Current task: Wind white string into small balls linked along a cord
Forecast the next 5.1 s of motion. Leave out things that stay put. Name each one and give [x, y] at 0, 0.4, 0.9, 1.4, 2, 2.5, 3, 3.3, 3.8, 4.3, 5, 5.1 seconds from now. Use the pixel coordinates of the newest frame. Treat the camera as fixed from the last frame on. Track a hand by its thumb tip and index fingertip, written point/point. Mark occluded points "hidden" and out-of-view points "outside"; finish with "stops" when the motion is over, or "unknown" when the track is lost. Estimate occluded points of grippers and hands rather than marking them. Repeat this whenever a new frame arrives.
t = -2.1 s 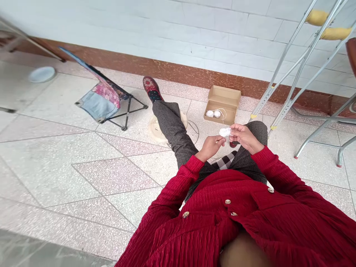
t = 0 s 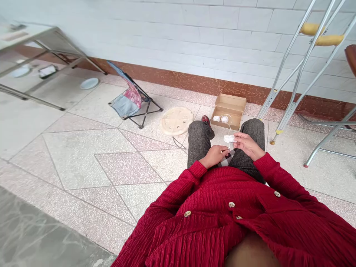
white string ball: [229, 139] [236, 135] [235, 130] [231, 107] [233, 98] [223, 132] [224, 132] [230, 116] [226, 126] [225, 132] [226, 128] [227, 125]
round beige perforated tray: [176, 121] [176, 121] [174, 122] [171, 151] [172, 146] stops
left hand: [229, 151]/[229, 155] [181, 125]/[184, 126] [174, 134]/[177, 135] [173, 160]/[171, 163] [231, 114]/[231, 121] [221, 120]/[220, 127] [224, 126]/[224, 131] [228, 126]/[227, 133] [225, 127]/[224, 134] [225, 127]/[225, 133] [226, 123]/[226, 127] [227, 120]/[227, 125]
right hand: [232, 139]/[233, 137] [238, 134]/[239, 133] [236, 129]/[237, 128] [234, 107]/[235, 108] [235, 98]/[238, 100] [225, 127]/[228, 128] [226, 130]/[229, 130] [232, 114]/[234, 115] [229, 124]/[229, 124] [227, 131]/[228, 132] [228, 126]/[230, 126] [229, 124]/[230, 121]

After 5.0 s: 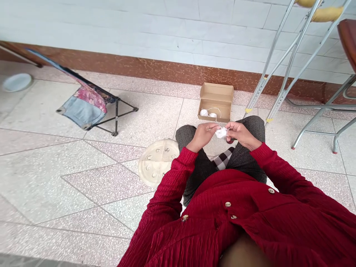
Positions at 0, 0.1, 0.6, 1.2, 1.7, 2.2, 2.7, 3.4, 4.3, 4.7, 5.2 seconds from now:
white string ball: [221, 133] [221, 131] [222, 126] [221, 136] [227, 127] [228, 119] [224, 121] [223, 113] [224, 102] [221, 111] [218, 130]
left hand: [220, 127]/[220, 131] [220, 124]/[221, 128] [221, 129]/[220, 135] [221, 127]/[220, 131] [224, 138]/[223, 143] [227, 139]/[225, 146] [222, 128]/[222, 135] [222, 127]/[222, 135] [221, 126]/[219, 134] [215, 116]/[215, 124] [218, 118]/[218, 123]
right hand: [224, 133]/[225, 130] [225, 131]/[224, 125] [226, 129]/[222, 121] [224, 141]/[225, 135] [227, 130]/[229, 127] [228, 124]/[231, 120] [227, 126]/[228, 119] [226, 118]/[228, 111] [225, 108]/[227, 103] [223, 116]/[224, 109] [223, 131]/[222, 125]

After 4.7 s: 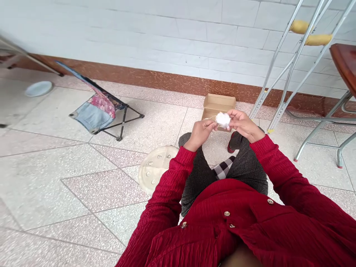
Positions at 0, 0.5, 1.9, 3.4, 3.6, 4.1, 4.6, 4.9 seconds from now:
white string ball: [223, 119] [220, 138] [222, 126] [225, 123] [221, 139] [227, 120] stops
left hand: [218, 124]/[217, 132] [220, 126]/[220, 131] [221, 132]/[221, 137] [223, 135]/[221, 141] [218, 128]/[219, 132] [222, 133]/[221, 138] [222, 130]/[220, 137] [222, 134]/[220, 140]
right hand: [225, 124]/[226, 118] [225, 139]/[224, 133] [224, 130]/[225, 125] [227, 127]/[228, 122] [224, 141]/[224, 135] [229, 124]/[229, 120] stops

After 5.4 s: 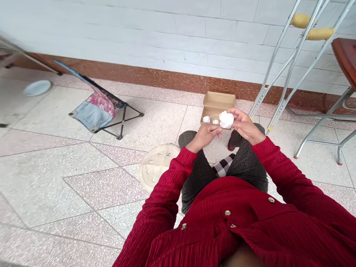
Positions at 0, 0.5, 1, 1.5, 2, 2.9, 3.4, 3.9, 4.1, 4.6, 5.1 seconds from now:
white string ball: [226, 119] [220, 122] [218, 132] [225, 117] [217, 135] [220, 138] [228, 115] [227, 129] [227, 115] [222, 133] [226, 123]
left hand: [222, 129]/[220, 138] [219, 129]/[218, 134] [219, 122]/[219, 126] [222, 133]/[219, 140] [216, 124]/[216, 129] [216, 126]/[216, 130] [224, 138]/[222, 146] [221, 133]/[220, 141] [226, 140]/[223, 148] [217, 123]/[218, 127] [219, 131]/[219, 136]
right hand: [228, 124]/[227, 114] [222, 127]/[221, 120] [220, 139]/[221, 130] [225, 124]/[227, 113] [219, 140]/[219, 129] [223, 143]/[221, 132] [226, 123]/[231, 114] [229, 133]/[227, 121] [227, 122]/[228, 111] [225, 137]/[220, 127] [226, 128]/[226, 120]

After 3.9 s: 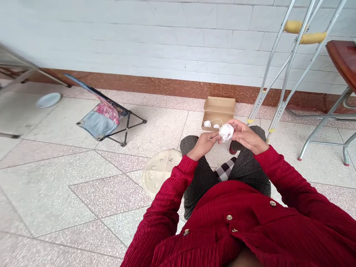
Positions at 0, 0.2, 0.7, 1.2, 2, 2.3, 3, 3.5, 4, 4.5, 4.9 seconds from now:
white string ball: [226, 132] [226, 119] [222, 136] [226, 126] [223, 132] [221, 138] [226, 115] [219, 140] [225, 122] [222, 129] [226, 120]
left hand: [221, 136]/[220, 144] [226, 143]/[223, 151] [217, 127]/[218, 131] [219, 135]/[220, 139] [220, 137]/[220, 141] [217, 133]/[219, 137] [225, 143]/[222, 150] [216, 130]/[217, 135] [223, 144]/[221, 151] [217, 127]/[217, 133] [222, 140]/[221, 147]
right hand: [228, 136]/[226, 124] [226, 125]/[227, 115] [225, 140]/[220, 131] [226, 131]/[226, 123] [223, 137]/[224, 129] [223, 144]/[222, 133] [225, 120]/[227, 115] [221, 145]/[218, 137] [225, 128]/[227, 120] [225, 134]/[220, 121] [223, 125]/[227, 117]

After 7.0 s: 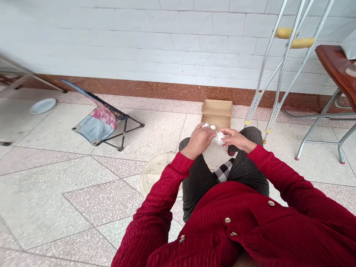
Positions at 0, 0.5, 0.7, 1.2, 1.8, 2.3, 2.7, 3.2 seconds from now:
white string ball: [219, 138] [223, 124] [223, 118] [219, 136] [220, 138] [222, 125] [219, 138] [224, 125]
left hand: [216, 134]/[216, 137] [218, 136]/[219, 142] [220, 140]/[220, 146] [214, 131]/[217, 135] [217, 137]/[216, 142] [219, 141]/[220, 146] [216, 134]/[217, 137] [220, 137]/[222, 143]
right hand: [221, 140]/[218, 132] [224, 128]/[223, 117] [222, 123]/[225, 116] [221, 139]/[218, 131] [221, 141]/[220, 134] [223, 127]/[221, 118] [220, 141]/[219, 132] [225, 129]/[225, 121]

